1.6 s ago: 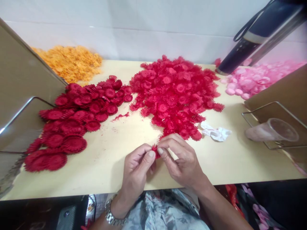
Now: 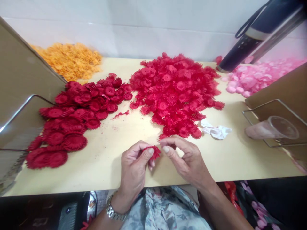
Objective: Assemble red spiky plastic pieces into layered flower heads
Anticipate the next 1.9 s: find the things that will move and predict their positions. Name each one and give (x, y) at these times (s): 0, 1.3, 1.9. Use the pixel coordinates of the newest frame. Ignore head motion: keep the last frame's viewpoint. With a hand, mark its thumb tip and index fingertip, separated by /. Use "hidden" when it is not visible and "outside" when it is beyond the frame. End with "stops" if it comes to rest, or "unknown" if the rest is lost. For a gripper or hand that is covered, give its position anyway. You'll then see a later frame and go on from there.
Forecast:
right hand: (164, 148)/(159, 145) (183, 130)/(177, 127) (162, 147)/(157, 150)

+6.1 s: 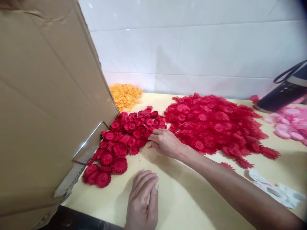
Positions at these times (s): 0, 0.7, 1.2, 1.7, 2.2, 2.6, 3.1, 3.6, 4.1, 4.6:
dark red spiky flower stack: hidden (143, 157) (176, 190) (213, 207) (223, 207) (213, 198) (199, 202) (188, 196) (190, 184) (219, 216)
red spiky plastic piece: (227, 167) (227, 167) (227, 167) (227, 167) (227, 167) (228, 164) (186, 148) hidden hidden hidden
left hand: (154, 188)/(162, 181) (134, 188)/(131, 171) (176, 183)/(173, 185) (212, 196)/(207, 204) (225, 201)/(215, 206) (217, 197)/(210, 203) (203, 197)/(194, 207) (191, 189)/(186, 196) (192, 181)/(188, 182) (223, 204)/(214, 211)
right hand: (152, 141)/(152, 145) (151, 153)/(152, 158) (181, 186)/(183, 194) (213, 197)/(218, 205) (234, 199)/(238, 217) (234, 171)/(229, 171) (193, 154)/(191, 156) (183, 137)/(180, 139) (200, 155)/(193, 155) (222, 200)/(237, 221)

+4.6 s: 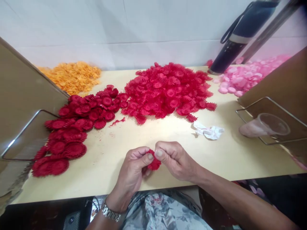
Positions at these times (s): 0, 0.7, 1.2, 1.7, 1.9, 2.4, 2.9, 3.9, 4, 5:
dark red spiky flower stack: (154, 161) (167, 162) (168, 158) (173, 162) (172, 154) (173, 162) (177, 166) (169, 159) (170, 159) (182, 162)
left hand: (157, 152)/(154, 160) (167, 155)/(166, 164) (168, 155)/(167, 157) (175, 155)/(171, 162) (174, 151)/(170, 154) (172, 155)/(167, 165) (174, 160)/(172, 170) (171, 156)/(168, 163) (172, 154)/(168, 162) (182, 154)/(178, 162)
right hand: (155, 149)/(166, 160) (167, 149)/(176, 159) (174, 144)/(177, 155) (174, 147)/(180, 161) (174, 142)/(179, 154) (174, 150)/(179, 160) (174, 153)/(182, 162) (173, 148)/(178, 159) (175, 145)/(179, 157) (180, 147)/(188, 155)

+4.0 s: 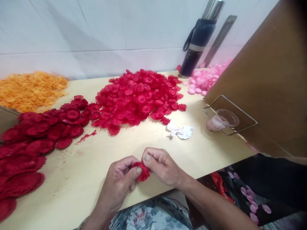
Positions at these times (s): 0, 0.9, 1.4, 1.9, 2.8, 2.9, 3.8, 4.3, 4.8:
dark red spiky flower stack: (141, 171) (152, 172) hidden hidden (147, 143) (145, 145) (133, 153) (126, 165) (124, 163)
left hand: (144, 165)/(141, 174) (153, 163)/(150, 173) unknown
right hand: (143, 155)/(150, 167) (148, 157)/(159, 162) (207, 123)/(204, 119) (220, 121)/(217, 119) (150, 167)/(143, 149) (148, 172)/(140, 153) (135, 178)/(125, 163) (135, 162)/(133, 158) (131, 155)/(132, 165)

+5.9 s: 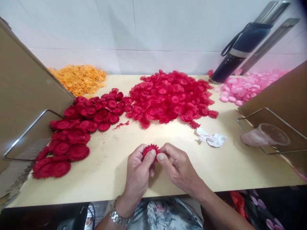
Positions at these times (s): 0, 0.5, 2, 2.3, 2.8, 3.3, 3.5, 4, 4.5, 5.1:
dark red spiky flower stack: (151, 152) (154, 162) (151, 157) (150, 158) (157, 153) (152, 155) (153, 158) (159, 155) (151, 155) (161, 155)
left hand: (155, 148)/(154, 156) (152, 147)/(158, 164) (156, 153)/(155, 157) (156, 147)/(151, 161) (160, 153)/(158, 159) (155, 150)/(152, 160) (155, 148)/(152, 162) (163, 154)/(162, 162) (157, 149)/(154, 156) (165, 152)/(163, 161)
right hand: (160, 153)/(161, 162) (158, 155)/(160, 160) (171, 130)/(168, 127) (159, 146)/(158, 146) (167, 136)/(166, 143) (171, 133)/(166, 131) (164, 144)/(161, 147) (163, 145)/(163, 149) (173, 131)/(168, 133) (164, 144)/(165, 150)

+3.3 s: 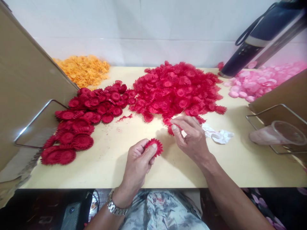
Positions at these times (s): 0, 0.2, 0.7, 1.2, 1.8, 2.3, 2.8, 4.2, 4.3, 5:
dark red spiky flower stack: (154, 148) (155, 151) (161, 148) (153, 148) (163, 149) (154, 148) (160, 152) hidden hidden (159, 150)
left hand: (158, 143)/(154, 153) (158, 141)/(154, 155) (165, 148)/(164, 155) (160, 143)/(156, 149) (167, 145)/(165, 155) (159, 143)/(156, 150) (160, 141)/(163, 155) (173, 158)/(176, 156) (175, 157)/(177, 156) (163, 144)/(165, 156)
right hand: (174, 127)/(170, 124) (167, 137)/(164, 141) (166, 138)/(166, 143) (177, 125)/(172, 127) (167, 138)/(168, 144) (178, 124)/(173, 124) (160, 145)/(162, 149) (182, 126)/(176, 121) (180, 127)/(176, 120) (175, 130)/(168, 130)

